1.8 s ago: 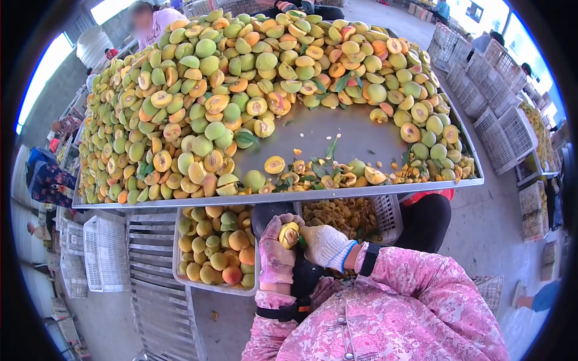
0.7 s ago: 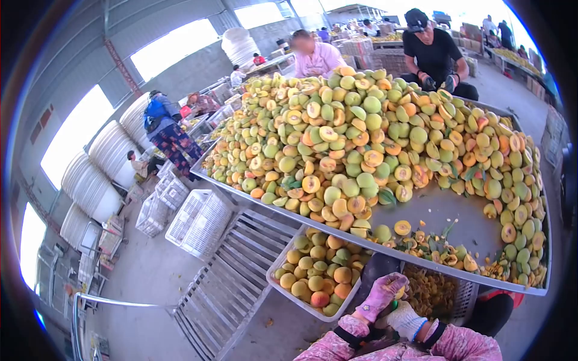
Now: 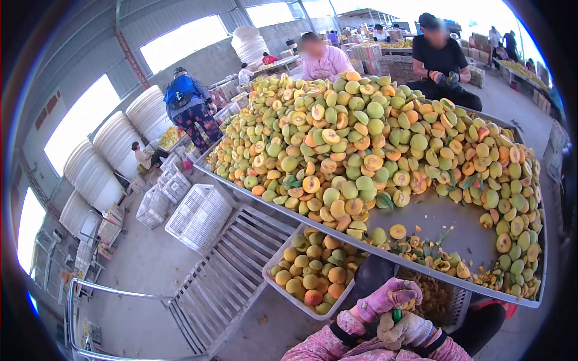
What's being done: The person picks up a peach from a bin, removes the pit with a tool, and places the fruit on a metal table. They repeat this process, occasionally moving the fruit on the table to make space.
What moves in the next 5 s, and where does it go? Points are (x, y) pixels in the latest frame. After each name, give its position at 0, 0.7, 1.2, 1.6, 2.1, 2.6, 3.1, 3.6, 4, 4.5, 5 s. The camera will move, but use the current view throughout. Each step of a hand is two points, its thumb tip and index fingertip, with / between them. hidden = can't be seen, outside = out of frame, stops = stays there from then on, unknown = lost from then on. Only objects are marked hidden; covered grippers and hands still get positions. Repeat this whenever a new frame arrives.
green-handled pitting tool: (397, 314) (417, 291) (412, 293) (414, 297) (416, 301) (421, 255) (395, 225) (400, 265) (396, 294) (392, 294) (391, 294)
yellow peach half: (408, 302) (402, 289) (401, 295) (404, 299) (402, 298) hidden hidden hidden hidden hidden hidden
yellow peach half: (398, 232) (398, 232) (398, 232) (398, 232) (398, 232) (398, 232) (393, 237) (382, 283) (386, 285) stops
left hand: (413, 295)/(417, 298) (399, 276)/(408, 275) (400, 283)/(404, 280) (401, 288)/(404, 283) (396, 288)/(404, 282) (325, 248)/(327, 242) (324, 259)/(328, 255) (377, 264)/(391, 261) (377, 266)/(392, 271) (387, 276)/(392, 270) (386, 278)/(391, 273)
right hand: (389, 334)/(390, 328) (420, 296)/(423, 290) (416, 298)/(418, 293) (414, 300)/(418, 293) (405, 312)/(413, 301) (410, 264)/(417, 259) (390, 234)/(399, 227) (388, 279)/(394, 266) (394, 303)/(401, 295) (383, 298)/(388, 291) (378, 303)/(382, 295)

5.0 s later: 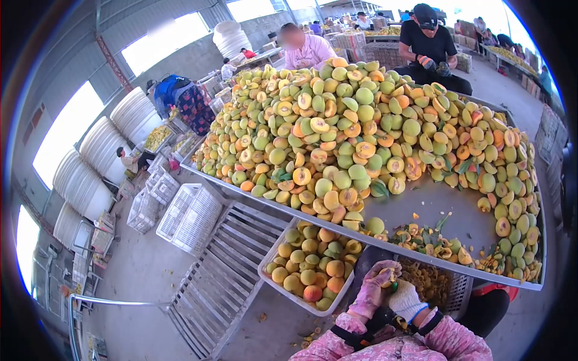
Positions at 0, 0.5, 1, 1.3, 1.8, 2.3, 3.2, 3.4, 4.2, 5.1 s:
green-handled pitting tool: (394, 285) (396, 297) (395, 299) (396, 300) (400, 302) (411, 303) (426, 293) (399, 286) (402, 276) (400, 278)
yellow peach half: (387, 279) (394, 285) (395, 287) (396, 287) (401, 290) (417, 290) (372, 270) (360, 266) (394, 292) (383, 283)
left hand: (388, 270)/(393, 264) (394, 274)/(402, 275) (394, 273)/(402, 276) (398, 276)/(404, 278) (407, 278)/(410, 284) (419, 272)/(428, 281) (360, 256)/(377, 253) (343, 257)/(358, 251) (384, 281)/(396, 277) (374, 270)/(387, 266)
right hand: (381, 295)/(384, 287) (378, 319)/(384, 313) (376, 320)/(385, 315) (377, 322)/(385, 315) (383, 325)/(388, 318) (400, 328)/(403, 321) (416, 305)/(421, 299) (391, 300)/(396, 290) (397, 289)/(398, 280) (403, 283)/(407, 273)

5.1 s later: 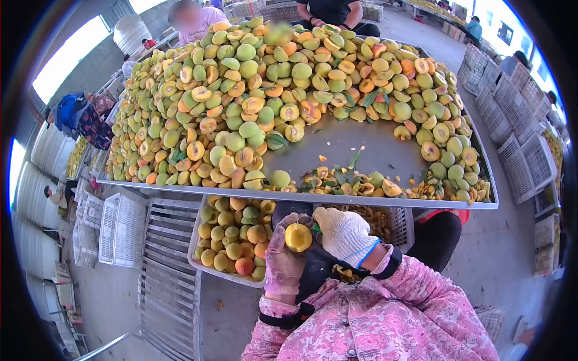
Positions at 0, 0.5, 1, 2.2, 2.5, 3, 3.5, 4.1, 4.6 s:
green-handled pitting tool: (316, 227) hidden hidden (358, 242) (340, 172) (312, 104) (290, 196) (312, 224) (311, 231)
yellow peach half: (298, 237) (310, 240) (320, 242) hidden hidden hidden hidden hidden hidden
red-blushed peach half: (310, 112) (310, 112) (310, 112) (310, 112) (310, 112) (307, 113) (279, 205) (299, 220) (301, 223)
left hand: (279, 227)/(294, 218) (294, 231)/(303, 222) (305, 233)/(314, 226) (208, 206)/(209, 201) (215, 209)/(217, 205) (224, 220)/(227, 216) (257, 199)/(273, 184) (278, 209)/(294, 203) (283, 208)/(300, 207)
right hand: (322, 233)/(323, 221) (329, 229)/(329, 224) (334, 238)/(335, 227) (347, 251)/(353, 247) (327, 183)/(337, 176) (305, 114)/(314, 106) (281, 209)/(280, 185) (314, 233)/(317, 221) (314, 239)/(315, 231)

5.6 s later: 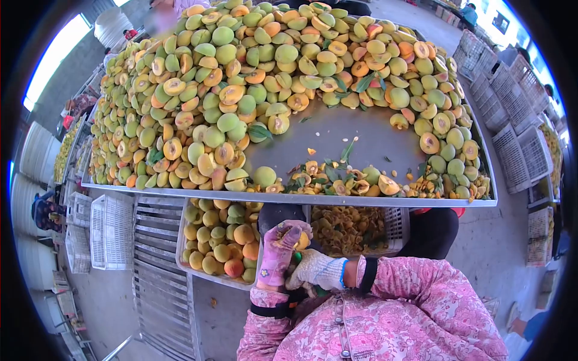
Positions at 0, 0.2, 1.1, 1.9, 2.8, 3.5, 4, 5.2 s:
green-handled pitting tool: (297, 256) (296, 257) hidden hidden (277, 163) (296, 191) (327, 228) hidden
red-blushed peach half: (302, 239) (297, 243) (322, 240) (320, 248) hidden hidden hidden hidden
green-skinned peach half: (264, 177) (264, 177) (264, 177) (264, 177) (264, 177) (284, 212) (303, 222) hidden
left hand: (298, 228)/(304, 227) (291, 234)/(303, 232) (306, 228)/(315, 220) (302, 232)/(312, 222) (215, 217)/(219, 211) (251, 203)/(266, 189) (280, 215)/(295, 204) unknown
right hand: (289, 286)/(294, 280) (289, 289)/(296, 281) (336, 240)/(341, 227) (335, 236)/(336, 229) (275, 179)/(280, 165) (286, 188)/(282, 203) (328, 240)/(334, 224) unknown

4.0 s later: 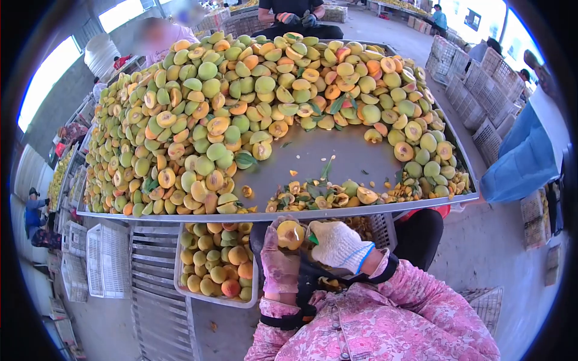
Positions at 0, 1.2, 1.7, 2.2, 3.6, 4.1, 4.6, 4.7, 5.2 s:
green-handled pitting tool: (312, 237) hidden hidden hidden (330, 282) (291, 315) (302, 308) (304, 306) (311, 296)
green-skinned peach half: (290, 235) hidden hidden hidden (330, 244) (282, 282) (291, 284) (297, 281) (310, 276)

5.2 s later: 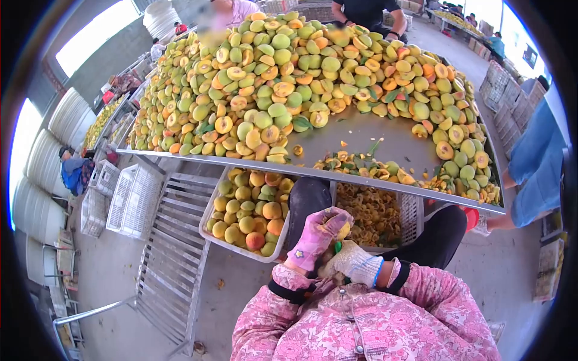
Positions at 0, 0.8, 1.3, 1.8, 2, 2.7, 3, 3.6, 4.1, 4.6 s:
green-handled pitting tool: (339, 246) (355, 216) (352, 208) (360, 206) (355, 204) hidden hidden (363, 221) (369, 120) (355, 88)
green-skinned peach half: (341, 230) (360, 204) (349, 186) (339, 200) (342, 203) (336, 212) (337, 219) (252, 199) hidden hidden
left hand: (345, 217)/(349, 219) (365, 193)/(367, 199) (336, 170)/(354, 177) (326, 187)/(336, 184) (330, 189)/(340, 186) (323, 195)/(335, 199) (326, 201)/(336, 201) (252, 203)/(249, 199) (239, 198)/(243, 194) (243, 208)/(247, 203)
right hand: (321, 274)/(327, 268) (345, 241)/(355, 235) (348, 239)/(354, 229) (366, 212)/(366, 204) (358, 208)/(360, 200) (351, 211)/(352, 205) (351, 215)/(355, 207) (354, 233)/(361, 231) (365, 128)/(370, 124) (355, 94)/(358, 88)

